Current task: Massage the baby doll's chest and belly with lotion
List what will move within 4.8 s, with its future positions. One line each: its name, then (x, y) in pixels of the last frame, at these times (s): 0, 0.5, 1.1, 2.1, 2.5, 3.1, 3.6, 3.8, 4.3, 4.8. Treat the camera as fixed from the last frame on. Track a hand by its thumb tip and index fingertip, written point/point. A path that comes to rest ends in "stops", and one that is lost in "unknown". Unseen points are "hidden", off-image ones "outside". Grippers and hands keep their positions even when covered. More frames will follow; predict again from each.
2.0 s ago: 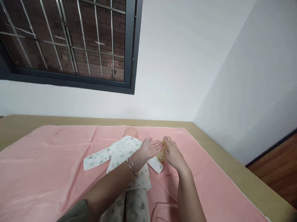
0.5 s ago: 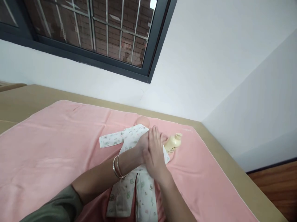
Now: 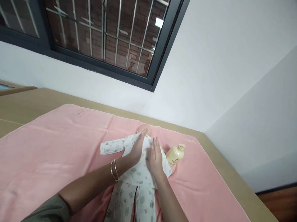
baby doll in white patterned pajamas: (139, 166) (140, 159) (141, 161) (141, 160) (142, 159) (141, 160) stops
left hand: (145, 133)/(150, 131) (140, 138)/(143, 136) (141, 141)/(141, 134) (141, 145)/(141, 135) (142, 145)/(142, 137) (142, 145)/(143, 137) (141, 145)/(141, 136) (142, 146)/(144, 141) (142, 145)/(141, 137) (141, 145)/(142, 137)
right hand: (151, 146)/(153, 137) (142, 151)/(143, 142) (144, 143)/(147, 136) (146, 147)/(148, 138) (146, 146)/(149, 138) (147, 148)/(148, 138) (147, 147)/(149, 137) (146, 148)/(147, 139) (146, 147)/(149, 139) (147, 152)/(149, 144)

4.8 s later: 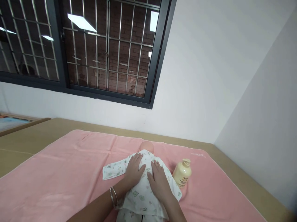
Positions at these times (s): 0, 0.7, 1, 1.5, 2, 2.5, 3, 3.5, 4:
right hand: (150, 172)/(152, 162) (149, 163)/(152, 155) (149, 164)/(152, 156) (148, 165)/(153, 155) (149, 165)/(152, 156) (149, 164)/(151, 155) (150, 166)/(149, 156) (150, 165)/(152, 157) (151, 165)/(154, 158)

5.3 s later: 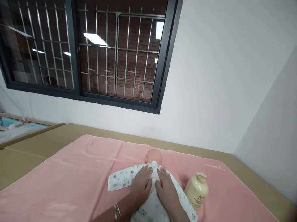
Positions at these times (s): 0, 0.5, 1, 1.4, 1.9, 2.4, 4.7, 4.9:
left hand: (150, 178)/(153, 169) (150, 177)/(152, 169) (150, 178)/(152, 169) (145, 175)/(145, 163) (143, 174)/(143, 163) (153, 179)/(153, 168) (151, 175)/(166, 170) (146, 167)/(161, 165)
right hand: (159, 180)/(158, 167) (160, 181)/(158, 168) (159, 181)/(157, 169) (158, 174)/(162, 162) (156, 174)/(157, 163) (160, 202)/(157, 185) (153, 206)/(159, 175) (139, 220)/(149, 181)

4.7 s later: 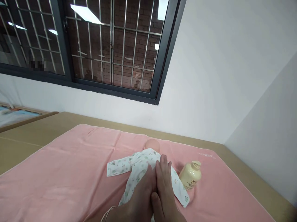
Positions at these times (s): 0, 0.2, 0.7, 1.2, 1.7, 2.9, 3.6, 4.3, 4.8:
left hand: (150, 164)/(165, 160) (145, 157)/(159, 155) (136, 144)/(140, 143) (144, 156)/(147, 154) (144, 156)/(148, 154) (147, 159)/(149, 154) stops
right hand: (151, 192)/(158, 164) (138, 204)/(148, 170) (150, 179)/(153, 162) (149, 172)/(149, 159) (148, 176)/(146, 162) (159, 162)/(158, 156) (153, 164)/(155, 158) (152, 161)/(153, 159) (151, 162)/(155, 157)

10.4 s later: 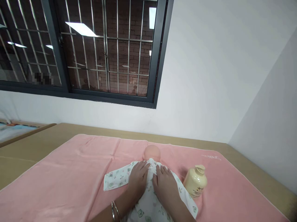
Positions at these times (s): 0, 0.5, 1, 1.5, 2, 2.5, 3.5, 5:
baby doll in white patterned pajamas: (149, 190) (149, 191) (150, 191) (150, 190) (151, 191) (149, 191) (153, 197) (153, 197)
left hand: (146, 169)/(151, 164) (145, 171)/(149, 166) (145, 171)/(150, 165) (146, 169)/(150, 162) (146, 169)/(152, 164) (150, 162)/(152, 164) (148, 154)/(155, 154) (154, 157)/(156, 154)
right hand: (157, 174)/(156, 165) (158, 176)/(156, 166) (158, 172)/(154, 166) (160, 172)/(153, 163) (159, 169)/(155, 166) (161, 171)/(156, 164) (169, 174)/(169, 157) (164, 173)/(159, 164)

